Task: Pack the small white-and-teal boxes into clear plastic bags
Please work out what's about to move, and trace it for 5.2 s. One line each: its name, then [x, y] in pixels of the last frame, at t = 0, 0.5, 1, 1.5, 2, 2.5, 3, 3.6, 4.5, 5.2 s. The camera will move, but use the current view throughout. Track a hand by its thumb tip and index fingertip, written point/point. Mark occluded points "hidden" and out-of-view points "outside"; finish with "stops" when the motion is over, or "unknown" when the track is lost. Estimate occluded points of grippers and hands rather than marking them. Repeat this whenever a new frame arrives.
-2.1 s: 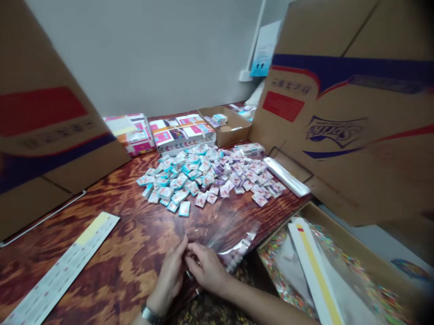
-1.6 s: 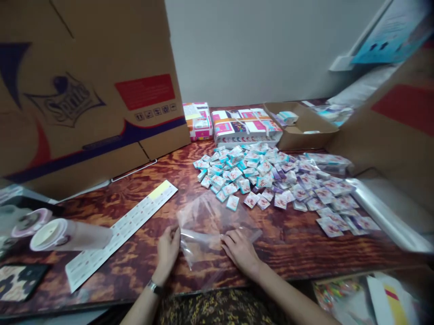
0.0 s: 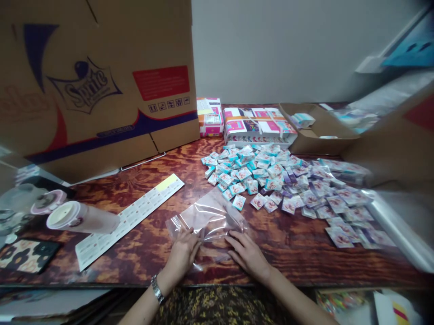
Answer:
clear plastic bag: [209, 227] [199, 237] [210, 222] [202, 227] [202, 225] [201, 223] [199, 223] [205, 219] [201, 222] [201, 224]
left hand: [199, 241]/[202, 241] [189, 231]/[188, 231] [201, 244]/[202, 225] [193, 253]/[192, 235] [198, 234]/[204, 222] [208, 245]/[203, 223] [181, 231]/[178, 215] [204, 246]/[207, 227] [207, 251]/[203, 227] [183, 230]/[185, 213]
right hand: [231, 251]/[226, 238] [213, 246]/[204, 241] [223, 229]/[219, 227] [221, 243]/[216, 239] [219, 244]/[215, 238] [213, 238]/[208, 222] [203, 245]/[203, 249] [225, 234]/[214, 231] [217, 236]/[210, 225] [210, 240]/[204, 220]

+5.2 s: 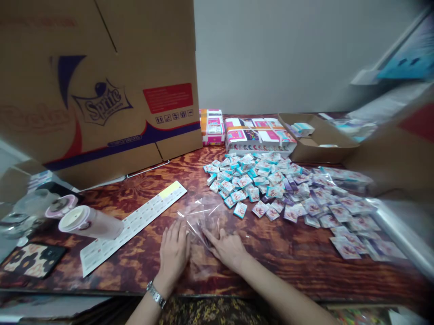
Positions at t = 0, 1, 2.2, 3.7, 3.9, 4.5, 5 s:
clear plastic bag: [203, 231] [203, 238] [201, 238] [196, 242] [195, 242] [197, 241] [207, 241]
stack of small white-and-purple boxes: hidden [286, 208] [287, 228] [272, 223] [272, 224] [275, 225] [224, 232]
left hand: [185, 237]/[187, 219] [185, 251]/[201, 239] [186, 252]/[198, 237] [185, 252]/[199, 236] [185, 253]/[198, 236] [186, 251]/[199, 235] [200, 256]/[212, 237]
right hand: [212, 247]/[206, 227] [266, 214]/[266, 201] [276, 230]/[270, 219] [269, 233]/[266, 218] [266, 238]/[262, 224] [265, 237]/[264, 221] [223, 237]/[212, 224]

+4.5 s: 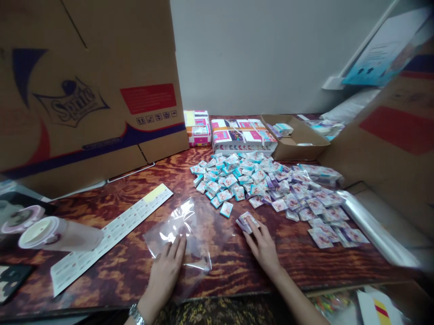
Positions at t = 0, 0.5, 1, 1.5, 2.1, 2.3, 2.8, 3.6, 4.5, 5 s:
clear plastic bag: [183, 244] [192, 243] [195, 248] [201, 244] [200, 238] [195, 241] [190, 244] stops
stack of small white-and-purple boxes: [247, 223] [202, 228] [202, 219] [197, 217] stops
stack of small white-and-teal boxes: hidden hidden hidden hidden hidden hidden [228, 213] [218, 206] [222, 210] [223, 210]
left hand: [172, 255]/[185, 238] [185, 260]/[198, 238] [188, 267]/[203, 245] [199, 263]/[210, 240] [196, 261]/[208, 238] [183, 256]/[197, 234] [174, 259]/[190, 239] [178, 259]/[191, 244] [168, 266]/[189, 244] [165, 269]/[184, 244]
right hand: [249, 234]/[248, 219] [209, 237]/[198, 225] [209, 232]/[199, 218] [199, 241]/[193, 233] [199, 238]/[191, 223] [211, 247]/[204, 248] [231, 207]/[224, 199] [224, 206]/[215, 200] [229, 216]/[222, 206] [229, 218]/[224, 207]

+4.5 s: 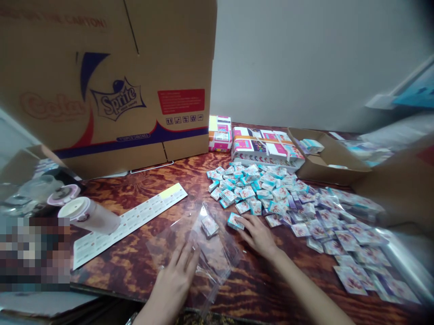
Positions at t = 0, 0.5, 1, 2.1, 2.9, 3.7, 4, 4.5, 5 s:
stack of small white-and-teal boxes: [236, 222] [237, 223] [237, 222] [213, 256] [203, 232] [205, 229] stops
stack of small white-and-purple boxes: hidden hidden hidden hidden hidden [275, 221] [273, 222] [257, 239] [254, 239]
left hand: [177, 269]/[199, 251] [174, 271]/[195, 250] [175, 272]/[196, 250] [181, 281]/[204, 248] [191, 281]/[211, 254] [183, 270]/[205, 250] [181, 268]/[204, 248] [178, 269]/[202, 249] [176, 273]/[203, 251]
right hand: [242, 229]/[237, 218] [242, 232]/[238, 219] [243, 231]/[238, 218] [221, 270]/[211, 251] [211, 263]/[204, 246] [254, 235]/[250, 225] [275, 227]/[279, 216] [267, 223]/[273, 211] [249, 216]/[246, 203]

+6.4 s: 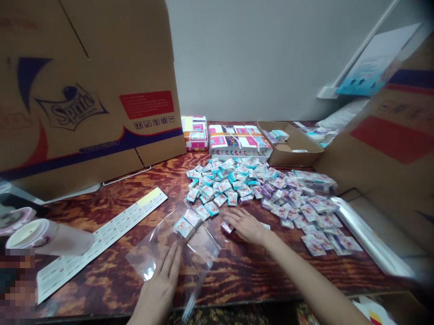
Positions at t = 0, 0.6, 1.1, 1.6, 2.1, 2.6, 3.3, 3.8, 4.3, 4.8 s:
stack of small white-and-purple boxes: [228, 227] [249, 224] [248, 231] [248, 209] [249, 208] [248, 208] [199, 258] [172, 244] [176, 241] [165, 240]
left hand: [159, 276]/[182, 251] [160, 274]/[182, 250] [161, 274]/[183, 250] [153, 283]/[177, 255] [155, 287]/[168, 263] [164, 287]/[168, 262] [155, 296]/[172, 261] [167, 294]/[181, 261] [164, 297]/[180, 262] [161, 294]/[179, 260]
right hand: [236, 227]/[223, 218] [255, 228]/[246, 217] [252, 236]/[244, 223] [248, 215]/[245, 198] [252, 214]/[247, 204] [254, 213]/[247, 202] [212, 263]/[196, 252] [184, 254]/[174, 240] [189, 268]/[182, 263] [189, 255]/[184, 253]

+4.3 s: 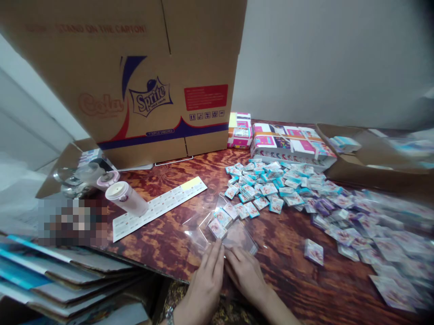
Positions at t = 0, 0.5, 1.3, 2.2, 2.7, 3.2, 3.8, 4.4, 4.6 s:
clear plastic bag: [220, 240] [217, 236] [217, 238] [216, 238] [216, 241] [217, 240] [215, 238] [211, 238] [210, 239]
stack of small white-and-purple boxes: [217, 228] [209, 225] stops
stack of small white-and-teal boxes: hidden [242, 210] [240, 208] [261, 219] [263, 219] [265, 222] [240, 263] [206, 244] [200, 240]
left hand: [206, 274]/[225, 249] [203, 271]/[224, 247] [197, 267]/[216, 246] [197, 266]/[215, 246] [195, 268]/[212, 247] [194, 273]/[210, 251] [190, 280]/[204, 252] [190, 277]/[201, 252] [194, 277]/[204, 253]
right hand: [227, 258]/[220, 250] [230, 246]/[224, 242] [239, 213]/[238, 206] [260, 224]/[259, 206] [263, 225]/[263, 212] [262, 230]/[266, 216] [248, 276]/[241, 256] [209, 256]/[201, 238] [207, 252]/[198, 235]

